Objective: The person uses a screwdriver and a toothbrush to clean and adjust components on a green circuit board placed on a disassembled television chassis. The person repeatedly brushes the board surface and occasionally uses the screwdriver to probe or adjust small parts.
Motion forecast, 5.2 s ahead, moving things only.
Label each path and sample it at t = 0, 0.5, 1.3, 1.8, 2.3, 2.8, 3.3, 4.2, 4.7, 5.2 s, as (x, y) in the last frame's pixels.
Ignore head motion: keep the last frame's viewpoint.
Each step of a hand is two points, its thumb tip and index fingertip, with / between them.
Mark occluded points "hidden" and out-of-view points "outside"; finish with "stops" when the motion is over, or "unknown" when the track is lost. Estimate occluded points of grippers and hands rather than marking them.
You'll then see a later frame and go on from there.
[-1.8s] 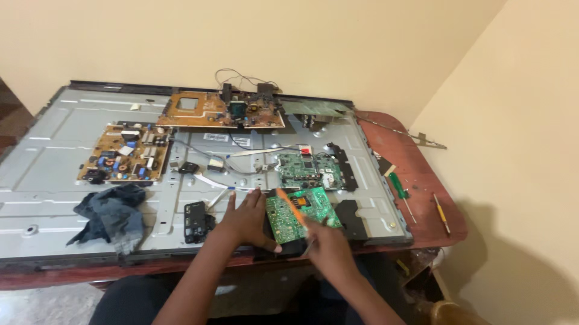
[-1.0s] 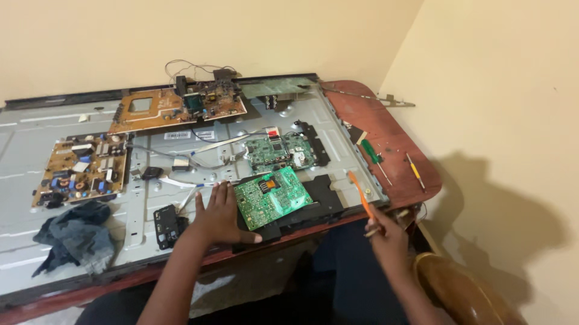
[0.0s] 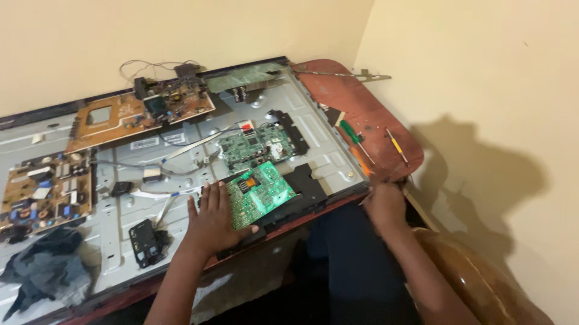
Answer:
orange toothbrush: (365, 170) (371, 186) (341, 173) (345, 150) (328, 138) (320, 146) (297, 126) (330, 163) (329, 170) (329, 170)
small red-handled screwdriver: hidden hidden hidden hidden hidden hidden hidden hidden (359, 182) (290, 204)
right hand: (365, 200)/(366, 197) (366, 220)/(371, 200) (349, 194)/(349, 191) (361, 171)/(356, 154) (335, 158)/(332, 142) (338, 169)/(330, 153) (306, 143)/(302, 127) (343, 182)/(339, 168) (348, 171)/(354, 160) (277, 206)/(272, 199)

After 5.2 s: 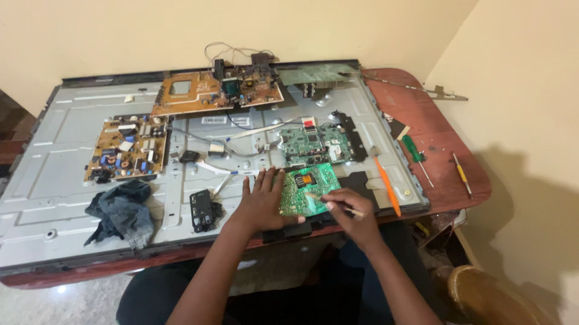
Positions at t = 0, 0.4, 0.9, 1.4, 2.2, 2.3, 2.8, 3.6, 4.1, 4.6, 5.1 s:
orange toothbrush: (388, 184) (388, 184) (388, 184) (388, 184) (388, 184) (388, 184) (388, 184) (388, 184) (388, 184) (388, 184) (366, 185)
small red-handled screwdriver: (342, 207) (342, 212) (337, 207) (337, 213) (326, 211) (328, 218) (332, 220) (326, 208) (322, 192) (423, 191) hidden
bright green circuit board: (309, 190) (310, 189) (311, 188) (310, 187) (310, 187) (311, 186) (311, 188) (306, 182) (305, 179) (309, 190) (307, 188)
right hand: (329, 205)/(325, 198) (332, 206)/(329, 203) (328, 204)/(327, 198) (326, 207)/(326, 205) (315, 210)/(319, 205) (317, 210)/(318, 205) (321, 214)/(323, 209) (317, 208)/(317, 200) (311, 191)/(311, 184) (404, 195)/(406, 176) (386, 200)/(379, 201)

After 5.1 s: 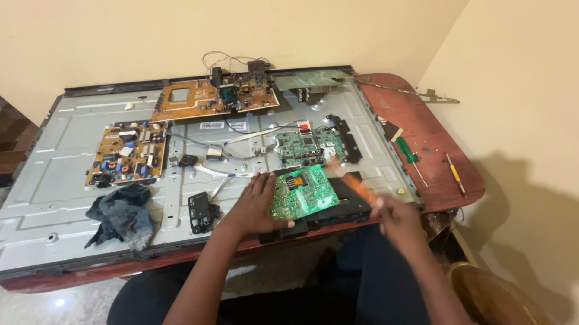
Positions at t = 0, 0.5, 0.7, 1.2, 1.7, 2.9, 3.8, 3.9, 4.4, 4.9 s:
orange toothbrush: (360, 189) (333, 217) (326, 212) (320, 225) (308, 205) (305, 210) (330, 242) (325, 227) (312, 216) (332, 257)
right hand: (380, 203)/(373, 204) (356, 226)/(351, 224) (347, 219)/(343, 222) (338, 244)/(333, 253) (324, 233)/(321, 233) (327, 227)/(319, 215) (352, 267)/(342, 248) (346, 253)/(334, 235) (338, 254)/(324, 225) (356, 293)/(340, 272)

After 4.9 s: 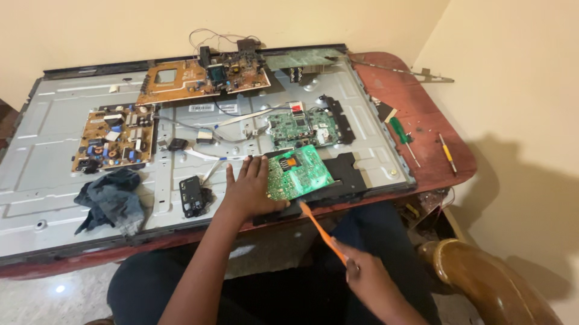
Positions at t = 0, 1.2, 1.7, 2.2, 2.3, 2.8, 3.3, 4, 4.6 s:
orange toothbrush: (325, 236) (378, 277) (398, 287) (397, 310) (380, 296) (306, 207) (308, 211) (327, 182) (305, 222)
right hand: (349, 270)/(333, 250) (404, 287)/(396, 277) (436, 305)/(434, 297) outside (420, 314)/(409, 303) (335, 237)/(328, 214) (340, 253)/(330, 223) (342, 232)/(339, 204) (334, 271)/(327, 237)

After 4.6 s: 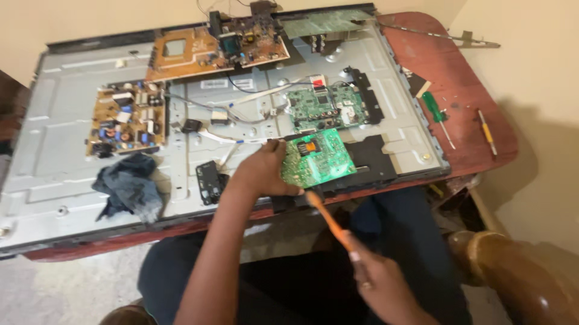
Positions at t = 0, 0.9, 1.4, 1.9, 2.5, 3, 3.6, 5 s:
orange toothbrush: (332, 224) (388, 198) (405, 144) (410, 134) (385, 142) stops
small red-handled screwdriver: hidden hidden hidden hidden (361, 149) (331, 138) (336, 141) (325, 144)
left hand: (297, 196)/(281, 142) (303, 185)/(282, 144) (301, 192)/(282, 138) (311, 192)/(288, 136) (313, 192)/(292, 136) (313, 193)/(293, 136) (318, 177)/(304, 139) (319, 185)/(298, 128)
right hand: (358, 264)/(352, 228) (401, 236)/(400, 210) (417, 165)/(420, 161) (423, 152)/(433, 136) (370, 142)/(359, 143) (316, 147)/(321, 145) (323, 148)/(333, 137) (315, 155)/(323, 126)

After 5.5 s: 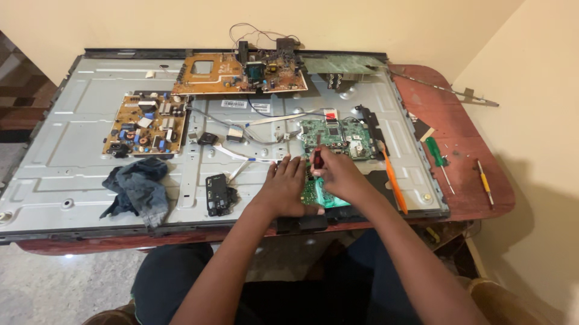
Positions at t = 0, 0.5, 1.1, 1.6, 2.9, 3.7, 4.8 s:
small red-handled screwdriver: (318, 160) (320, 162) (324, 171) (329, 182) (322, 157) (331, 197) (383, 206)
left hand: (320, 214)/(301, 161) (320, 209)/(299, 157) (319, 209)/(298, 155) (317, 209)/(298, 155) (318, 211)/(305, 160) (317, 210)/(305, 161) (352, 204)/(352, 201)
right hand: (322, 177)/(315, 158) (325, 177)/(317, 156) (331, 183)/(323, 163) (331, 196)/(325, 180) (319, 169)/(320, 161) (334, 200)/(325, 190) (369, 202)/(366, 202)

